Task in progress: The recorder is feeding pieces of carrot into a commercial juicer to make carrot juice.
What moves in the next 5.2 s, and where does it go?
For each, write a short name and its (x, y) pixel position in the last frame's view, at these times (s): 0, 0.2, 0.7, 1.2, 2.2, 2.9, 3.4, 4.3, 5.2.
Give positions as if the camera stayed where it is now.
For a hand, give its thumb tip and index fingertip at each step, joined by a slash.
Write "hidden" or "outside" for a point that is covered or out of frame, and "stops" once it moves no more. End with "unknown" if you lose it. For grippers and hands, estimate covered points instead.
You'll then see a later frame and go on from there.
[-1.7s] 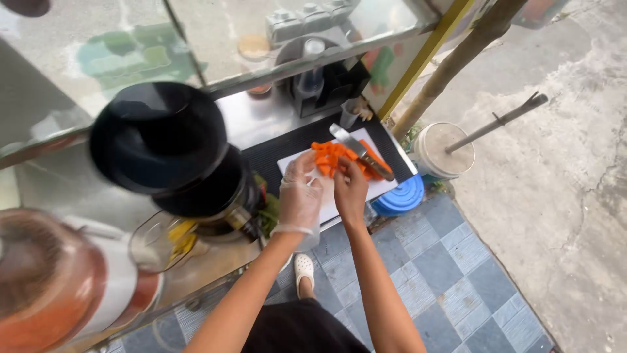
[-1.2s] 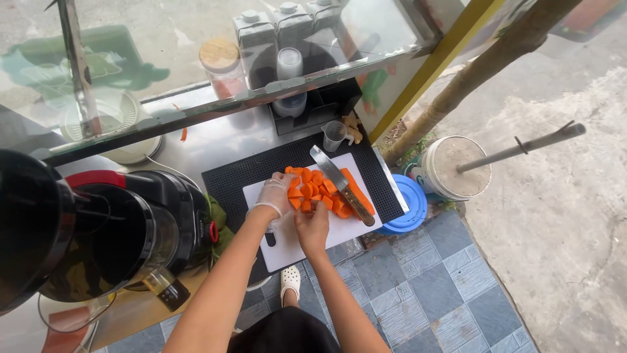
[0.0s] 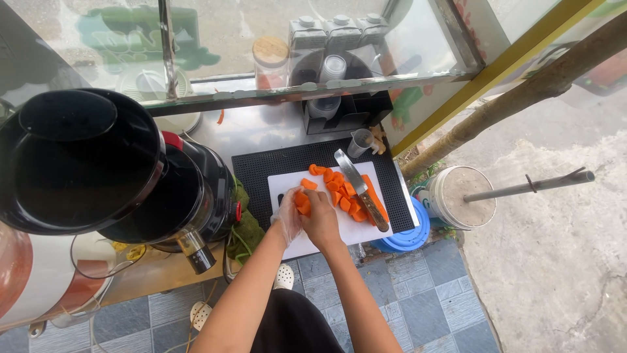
handful of carrot pieces: (302, 201) (307, 199) (307, 197) outside outside outside outside outside outside
left hand: (297, 186)/(312, 189) (303, 185)/(309, 189) (304, 165)/(321, 171) outside outside outside outside outside outside
right hand: (303, 215)/(305, 191) (308, 209)/(310, 187) (325, 187)/(324, 180) outside outside outside outside outside outside

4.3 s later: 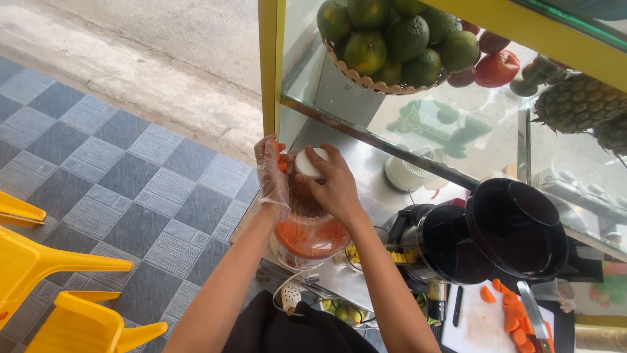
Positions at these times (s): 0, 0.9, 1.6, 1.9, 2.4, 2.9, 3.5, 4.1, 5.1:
white juicer pusher: (311, 163) (312, 156) (311, 159) (309, 158) (307, 152) (303, 158) (307, 143) (299, 157) (300, 157)
right hand: (300, 174)/(308, 144) (303, 170)/(310, 140) (303, 175)/(309, 150) (304, 176)/(309, 151) (297, 167)/(303, 143) (296, 176)/(301, 153) (295, 163)/(302, 138) (295, 177)/(299, 154) (299, 171)/(302, 148)

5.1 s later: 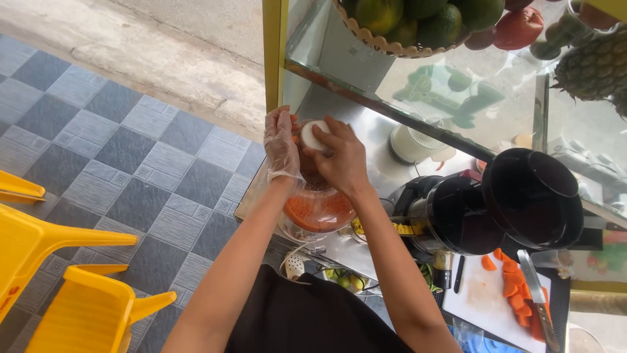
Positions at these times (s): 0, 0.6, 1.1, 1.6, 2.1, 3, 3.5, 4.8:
white juicer pusher: (315, 135) (313, 139) (314, 142) (314, 135) (312, 141) (356, 107) (318, 133) (315, 139)
left hand: (284, 114)/(289, 109) (283, 114)/(288, 108) (282, 114)/(288, 109) (281, 115)/(287, 111) (282, 114)/(288, 109) (317, 141)/(313, 105) (297, 118)/(309, 112) (280, 115)/(293, 106)
right hand: (313, 150)/(317, 125) (311, 151)/(317, 126) (316, 155)/(314, 132) (313, 153)/(315, 129) (308, 156)/(313, 134) (351, 113)/(374, 88) (308, 151)/(317, 119) (304, 154)/(313, 129)

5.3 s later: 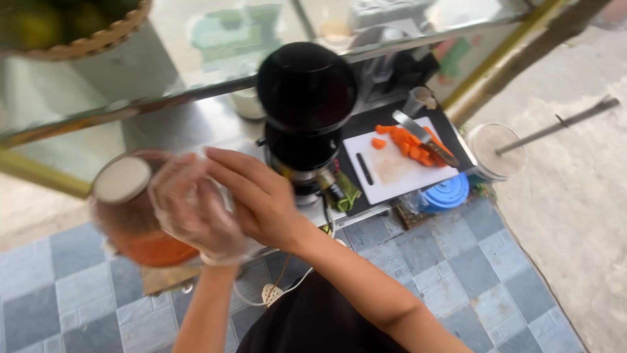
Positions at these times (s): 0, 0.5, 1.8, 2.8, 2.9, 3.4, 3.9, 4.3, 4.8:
white juicer pusher: (122, 179) (122, 179) (122, 179) (122, 179) (122, 179) (122, 179) (122, 179) (114, 172) (98, 121)
handful of carrot pieces: (401, 138) (401, 138) (370, 146) (357, 163) (358, 164) (412, 132) (147, 219) (105, 231) (100, 227)
left hand: (201, 175)/(204, 168) (368, 158)/(357, 133) (361, 141)/(366, 148) (347, 153)/(351, 155) (348, 154)/(348, 155) (393, 110)/(405, 116) (123, 196)/(130, 181) (93, 205)/(101, 196) (156, 189)/(120, 156)
right hand: (231, 183)/(212, 161) (397, 152)/(403, 137) (370, 157)/(368, 139) (370, 152)/(369, 142) (370, 151)/(370, 144) (403, 121)/(401, 123) (186, 183)/(165, 165) (124, 192)/(90, 159) (96, 134)/(59, 72)

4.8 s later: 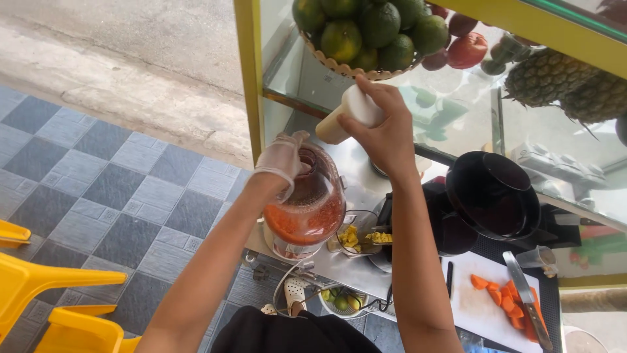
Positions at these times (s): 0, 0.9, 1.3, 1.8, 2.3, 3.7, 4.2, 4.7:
white juicer pusher: (350, 113) (311, 140) (305, 142) (299, 152) (298, 156) (350, 117) (323, 134) (304, 144)
handful of carrot pieces: (265, 165) (264, 157) (265, 161) (260, 158) (259, 154) (306, 146) hidden hidden
left hand: (307, 167)/(305, 131) (265, 132)/(274, 138) (267, 134)/(267, 134) (259, 136)/(268, 143) (251, 135)/(257, 141) (310, 149)/(308, 138) (283, 135)/(281, 122) (270, 135)/(283, 126)
right hand: (342, 119)/(359, 75) (305, 145)/(309, 107) (291, 155)/(297, 119) (288, 167)/(291, 135) (287, 171)/(290, 138) (339, 123)/(365, 82) (316, 139)/(331, 101) (297, 160)/(297, 125)

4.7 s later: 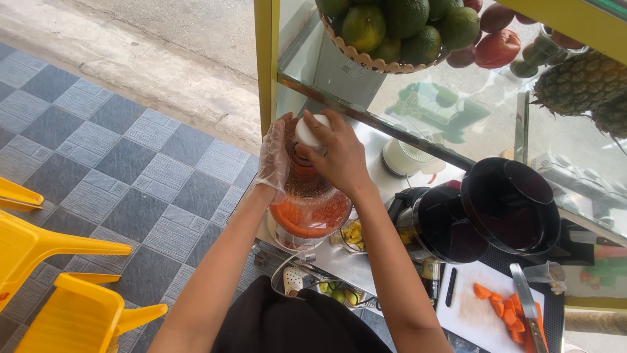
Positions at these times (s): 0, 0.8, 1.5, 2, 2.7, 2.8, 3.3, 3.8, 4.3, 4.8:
handful of carrot pieces: (505, 309) (505, 309) (505, 309) (505, 309) (505, 309) (505, 309) (505, 309) (505, 309) (505, 290) (498, 282)
left hand: (278, 121)/(292, 113) (293, 157)/(296, 153) (291, 151)/(284, 148) (275, 134)/(278, 125) (282, 125)/(290, 119) (281, 124)/(289, 116) (416, 166)/(431, 154) (464, 273)/(473, 260) (465, 286)/(477, 277) (463, 279)/(468, 273)
right hand: (303, 149)/(306, 111) (299, 152)/(305, 120) (300, 149)/(305, 118) (299, 155)/(303, 127) (299, 155)/(303, 126) (298, 154)/(304, 125) (452, 206)/(462, 188) (485, 298)/(497, 289) (472, 291)/(481, 284) (466, 282)/(475, 276)

